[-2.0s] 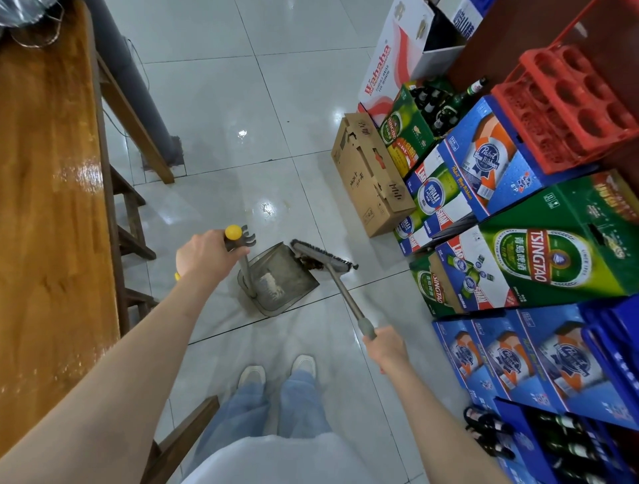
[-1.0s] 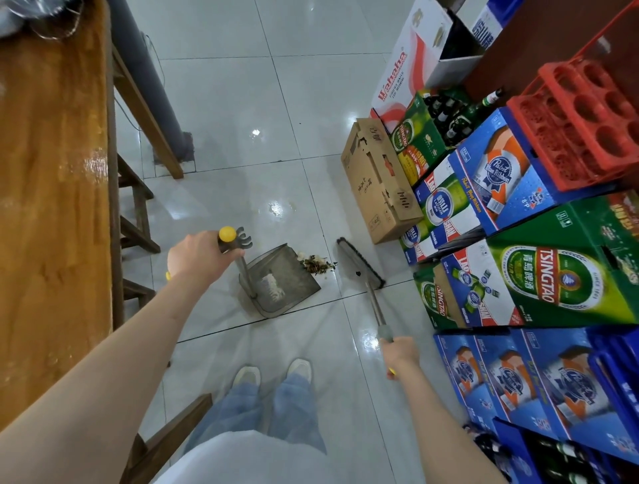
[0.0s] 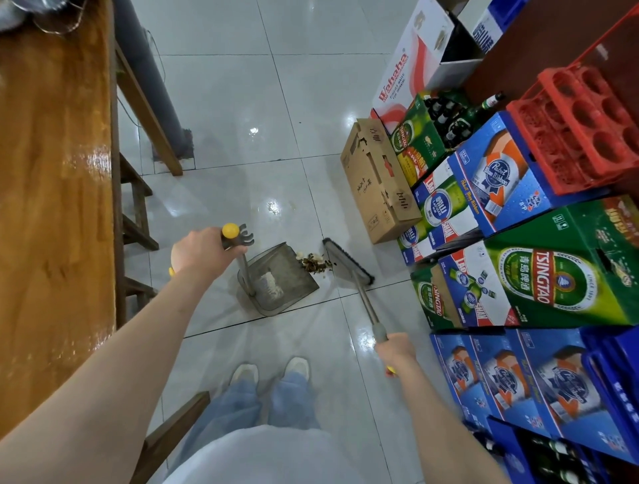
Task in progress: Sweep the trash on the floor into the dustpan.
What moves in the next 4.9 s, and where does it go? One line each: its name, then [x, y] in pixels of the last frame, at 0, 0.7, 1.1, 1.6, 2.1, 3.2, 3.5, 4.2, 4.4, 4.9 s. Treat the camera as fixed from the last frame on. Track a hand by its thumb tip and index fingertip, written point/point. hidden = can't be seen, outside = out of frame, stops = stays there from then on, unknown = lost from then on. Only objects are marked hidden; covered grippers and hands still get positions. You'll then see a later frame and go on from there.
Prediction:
grey broom: [354, 274] [353, 284] [330, 277] [322, 261] [319, 273] [326, 263] [317, 276] [322, 274] [326, 280] [306, 285]
pile of brown and white scraps: [315, 263] [315, 263] [301, 264] [302, 261] [297, 269] [289, 268] [290, 270] [286, 276] [284, 273] [281, 282]
right hand: [379, 339]/[381, 350] [376, 349]/[378, 362] [378, 382]/[369, 381] [365, 332]/[361, 336] [389, 374]/[382, 367] [363, 347]/[365, 356] [352, 351]/[348, 354] [378, 369]/[373, 359] [371, 364]/[366, 363] [381, 386]/[367, 371]

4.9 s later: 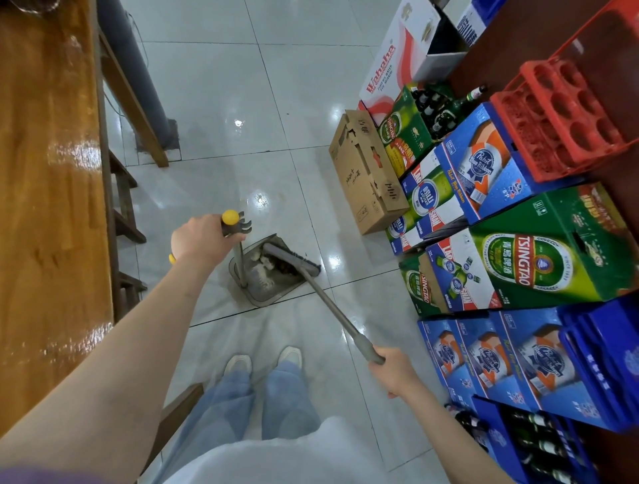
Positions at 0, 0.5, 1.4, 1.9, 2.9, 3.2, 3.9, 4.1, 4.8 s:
grey long-handled dustpan: [267, 270] [264, 269] [267, 269] [268, 268] [264, 279] [257, 286] [271, 363] [274, 389] [245, 448]
grey broom: [302, 270] [331, 264] [328, 259] [322, 271] [315, 272] [319, 275] [344, 327] [349, 349] [326, 418]
pile of brown and white scraps: [280, 265] [277, 262] [277, 262] [277, 262] [273, 273] [265, 281] [280, 356] [285, 383] [256, 439]
left hand: [244, 232]/[223, 235] [243, 233]/[221, 238] [245, 234]/[222, 237] [246, 234]/[224, 236] [243, 247]/[223, 252] [237, 257]/[219, 263] [241, 330]/[216, 341] [242, 350]/[216, 360] [208, 406]/[176, 421]
right hand: [377, 364]/[363, 351] [379, 337]/[372, 334] [390, 348]/[390, 339] [370, 353]/[367, 353] [374, 362]/[368, 352] [368, 364]/[364, 358] [390, 414]/[388, 410] [397, 451]/[391, 444] outside

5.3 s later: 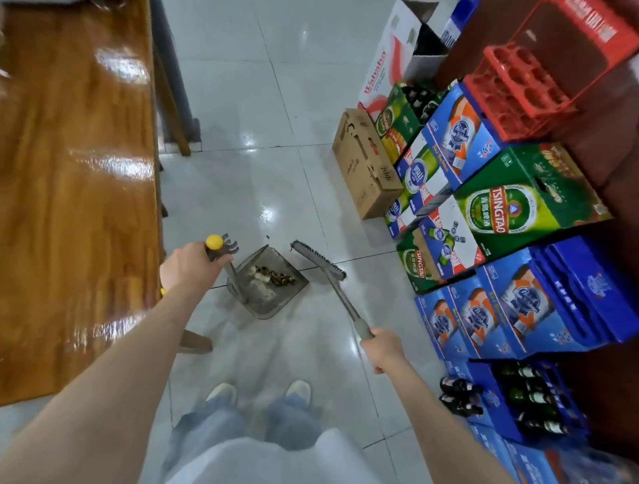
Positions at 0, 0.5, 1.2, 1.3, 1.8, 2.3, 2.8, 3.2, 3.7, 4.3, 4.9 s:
grey long-handled dustpan: [266, 282] [263, 264] [271, 230] [273, 228] [269, 230] [269, 232] [260, 256] [262, 282] [287, 327] [277, 391] outside
grey broom: [326, 271] [317, 244] [317, 216] [315, 217] [305, 226] [319, 215] [321, 236] [322, 257] [345, 305] [352, 385] outside
pile of brown and white scraps: [273, 276] [270, 258] [277, 224] [277, 221] [275, 223] [273, 226] [266, 251] [269, 275] [295, 320] [288, 385] outside
left hand: [233, 254]/[210, 264] [233, 239]/[211, 251] [239, 204]/[220, 215] [238, 202]/[219, 213] [237, 205]/[220, 215] [239, 208]/[222, 219] [234, 228]/[215, 239] [235, 253]/[216, 264] [260, 292]/[239, 302] [264, 342]/[241, 342] [289, 472]/[270, 454]
right hand: [369, 344]/[362, 346] [360, 297]/[365, 303] [361, 260]/[359, 264] [360, 260]/[358, 262] [374, 280]/[369, 283] [377, 266]/[370, 271] [374, 297]/[368, 302] [370, 326]/[370, 334] [388, 383]/[391, 398] outside outside

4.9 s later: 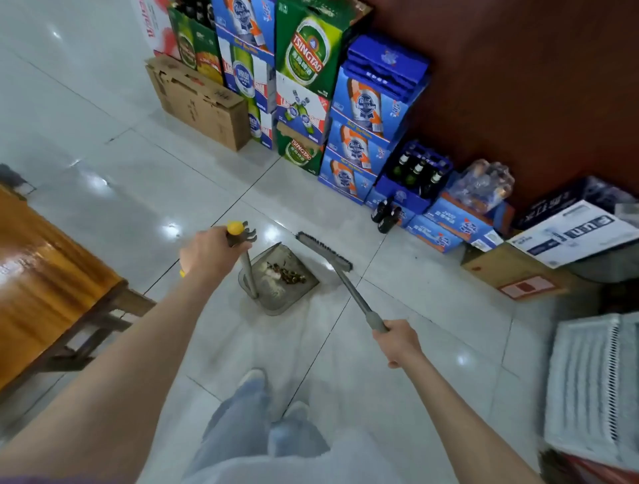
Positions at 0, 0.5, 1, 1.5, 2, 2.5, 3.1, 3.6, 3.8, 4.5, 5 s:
grey long-handled dustpan: [277, 278] [316, 321] [357, 397] outside outside outside outside outside outside outside outside
grey broom: [333, 264] [367, 328] [409, 433] outside outside outside outside outside outside outside outside
pile of brown and white scraps: [285, 273] [327, 321] [367, 402] outside outside outside outside outside outside outside outside
left hand: [248, 242]/[231, 246] [303, 276]/[285, 272] [366, 345]/[348, 332] [466, 447]/[444, 425] outside outside outside outside outside outside outside
right hand: [379, 332]/[376, 340] [382, 432]/[375, 438] outside outside outside outside outside outside outside outside outside

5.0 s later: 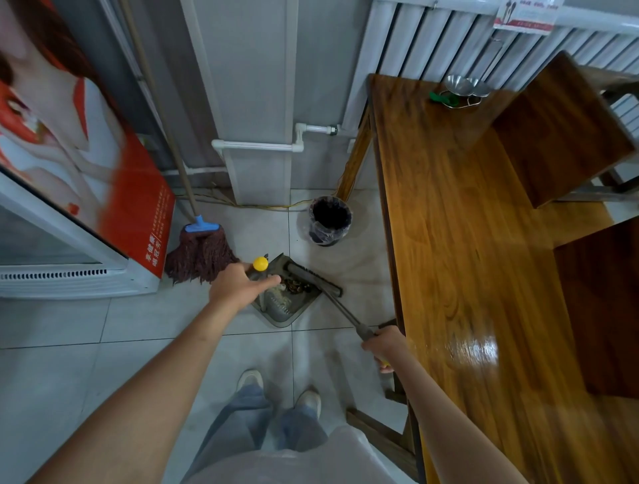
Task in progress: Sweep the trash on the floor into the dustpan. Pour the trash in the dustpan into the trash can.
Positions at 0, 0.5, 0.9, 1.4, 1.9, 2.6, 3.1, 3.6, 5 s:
grey long-handled dustpan: [282, 291] [284, 290] [290, 288] [293, 285] [288, 281] [293, 284] [274, 276] [271, 253] [308, 182]
grey broom: [323, 287] [324, 277] [325, 262] [318, 263] [314, 259] [323, 258] [337, 264] [342, 279] [334, 262]
pile of brown and white scraps: [294, 285] [294, 286] [296, 281] [297, 275] [292, 273] [299, 276] [281, 266] [279, 244] [316, 178]
left hand: [278, 275]/[262, 282] [274, 269]/[284, 302] [294, 288]/[298, 318] [326, 335]/[325, 341] [317, 337]/[314, 344] [296, 356]/[296, 354] [277, 347]/[278, 347] [269, 322]/[270, 324] [301, 255]/[300, 251]
right hand: [364, 346]/[371, 346] [361, 329]/[366, 334] [366, 322]/[369, 322] [368, 335]/[371, 329] [362, 336]/[365, 331] [369, 333]/[372, 327] [376, 340]/[376, 337] [381, 346]/[381, 349] [370, 311]/[376, 318]

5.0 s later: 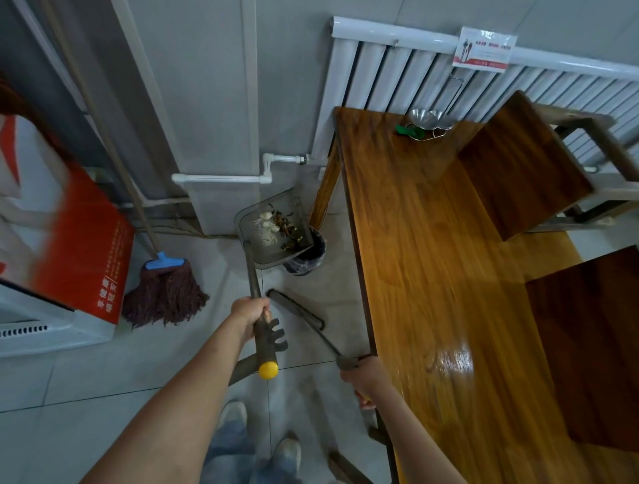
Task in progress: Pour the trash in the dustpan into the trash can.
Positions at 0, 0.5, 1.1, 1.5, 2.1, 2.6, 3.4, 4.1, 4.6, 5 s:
grey long-handled dustpan: [272, 231] [274, 229] [284, 230] [285, 231] [290, 223] [301, 223] [296, 222] [306, 226] stops
pile of brown and white scraps: [281, 226] [285, 232] [296, 241] [297, 242] [295, 238] [304, 239] [295, 239] stops
left hand: [267, 311]/[265, 309] [271, 312]/[268, 305] [275, 313]/[272, 307] [274, 314]/[271, 308] [272, 310]/[271, 299] [278, 310]/[279, 305] [274, 312]/[274, 304] [273, 314]/[272, 301] [272, 315]/[272, 298] [267, 315]/[262, 293]
right hand: [344, 373]/[351, 381] [345, 374]/[350, 380] [348, 385]/[352, 386] [350, 389]/[353, 390] stops

